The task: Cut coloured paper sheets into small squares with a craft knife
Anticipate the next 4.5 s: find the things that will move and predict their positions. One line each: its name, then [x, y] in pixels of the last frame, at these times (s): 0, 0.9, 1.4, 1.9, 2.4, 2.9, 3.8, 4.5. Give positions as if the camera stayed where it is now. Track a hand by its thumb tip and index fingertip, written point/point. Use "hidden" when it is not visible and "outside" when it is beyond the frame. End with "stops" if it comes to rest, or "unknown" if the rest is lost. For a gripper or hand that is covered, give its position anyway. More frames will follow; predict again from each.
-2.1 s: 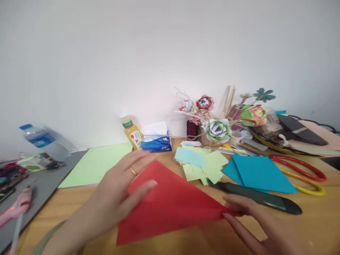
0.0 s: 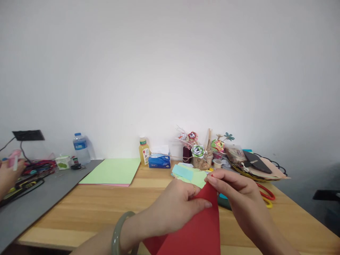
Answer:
red paper sheet: [194, 232] [196, 233] [197, 234] [193, 225] [164, 246] [148, 227] [147, 227] [150, 220]
left hand: [208, 205]/[193, 211] [209, 207]/[193, 214] [209, 207]/[195, 214] [188, 218]/[194, 214] [170, 216]/[175, 217] [160, 195]/[168, 192] [152, 200]/[153, 198] [154, 194]/[153, 196]
right hand: [207, 176]/[209, 189] [214, 181]/[216, 192] [209, 182]/[212, 187] [215, 158]/[216, 163] [174, 241]/[170, 218] [162, 251]/[161, 220] [163, 249]/[162, 218] [162, 239]/[162, 211]

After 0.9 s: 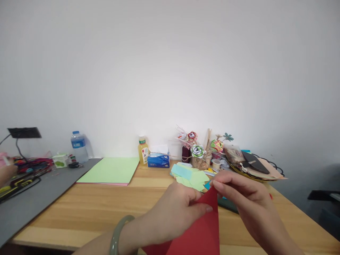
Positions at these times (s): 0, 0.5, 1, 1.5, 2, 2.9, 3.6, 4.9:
red paper sheet: [195, 235] [195, 235] [191, 226] [162, 246] [146, 227] [145, 226] [148, 219] [148, 217]
left hand: [208, 208]/[191, 215] [208, 208]/[194, 215] [186, 218]/[192, 214] [169, 216]/[173, 216] [158, 194]/[166, 192] [150, 199]/[152, 198] [152, 193]/[152, 195] [149, 212]/[154, 199]
right hand: [214, 183]/[215, 193] [209, 183]/[211, 188] [214, 158]/[215, 163] [172, 241]/[168, 217] [160, 251]/[159, 220] [160, 248]/[160, 217] [160, 238]/[160, 211] [166, 249]/[167, 209]

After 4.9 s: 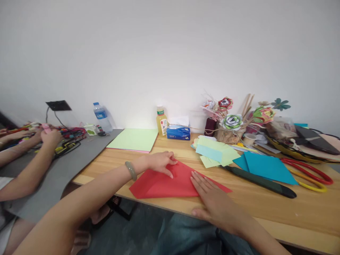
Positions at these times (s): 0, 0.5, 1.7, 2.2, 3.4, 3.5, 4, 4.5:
left hand: [173, 178]/[176, 168] [172, 174]/[179, 166] [229, 251]/[205, 194] [153, 210]/[152, 191] [133, 213]/[144, 198] [134, 214]/[143, 197] [177, 218]/[180, 198] [133, 211]/[143, 197]
right hand: [193, 212]/[191, 178] [178, 224]/[175, 184] [215, 218]/[211, 196] [207, 217]/[208, 194] [228, 227]/[222, 205] [227, 229]/[222, 205] [195, 221]/[193, 199] [236, 227]/[229, 205]

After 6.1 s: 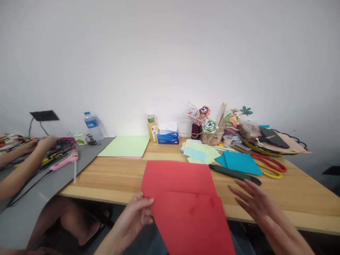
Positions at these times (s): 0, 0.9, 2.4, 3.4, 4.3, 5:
red paper sheet: [184, 204] [165, 187] [162, 168] [163, 169] [163, 166] [163, 169]
left hand: [157, 201]/[155, 199] [140, 192]/[147, 190] [140, 181]/[136, 188] [139, 183]/[135, 186] [149, 187]/[162, 179] [127, 194]/[145, 184]
right hand: [246, 215]/[237, 185] [184, 178]/[179, 180] [177, 167]/[183, 172] [176, 170]/[180, 169] [166, 202]/[162, 177] [179, 197]/[174, 175]

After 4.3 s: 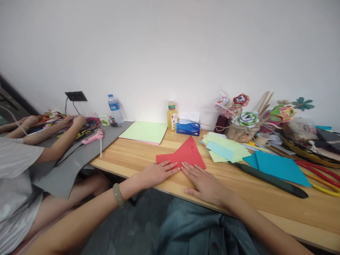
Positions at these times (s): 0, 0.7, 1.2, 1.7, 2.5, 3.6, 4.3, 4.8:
red paper sheet: [183, 157] [183, 159] [183, 160] [184, 159] [184, 162] [186, 164] stops
dark green craft knife: [270, 180] [270, 180] [270, 180] [270, 180] [265, 178] [233, 181] [233, 187] [231, 190]
left hand: [167, 174]/[181, 169] [146, 177]/[163, 170] [139, 179]/[158, 171] [202, 168]/[201, 151] [185, 159]/[183, 155] [187, 161]/[183, 155] [191, 176]/[197, 163] [191, 177]/[197, 163]
right hand: [185, 193]/[182, 167] [200, 191]/[195, 168] [203, 188]/[203, 168] [204, 189]/[203, 168] [273, 186]/[269, 180] [230, 183]/[242, 191] [233, 190]/[226, 179] [236, 196]/[221, 180]

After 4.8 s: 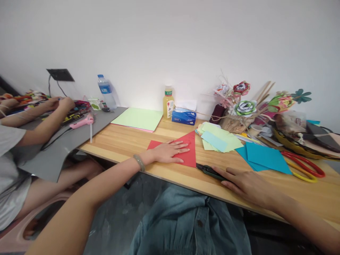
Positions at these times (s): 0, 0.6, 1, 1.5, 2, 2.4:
dark green craft knife: [220, 176] [218, 178] [218, 177] [216, 178] [216, 179] [209, 180]
right hand: [224, 181]/[212, 167] [226, 185]/[213, 168] [223, 184]/[212, 169] [219, 184]/[209, 169] [222, 184]/[208, 169] [218, 187]/[206, 171]

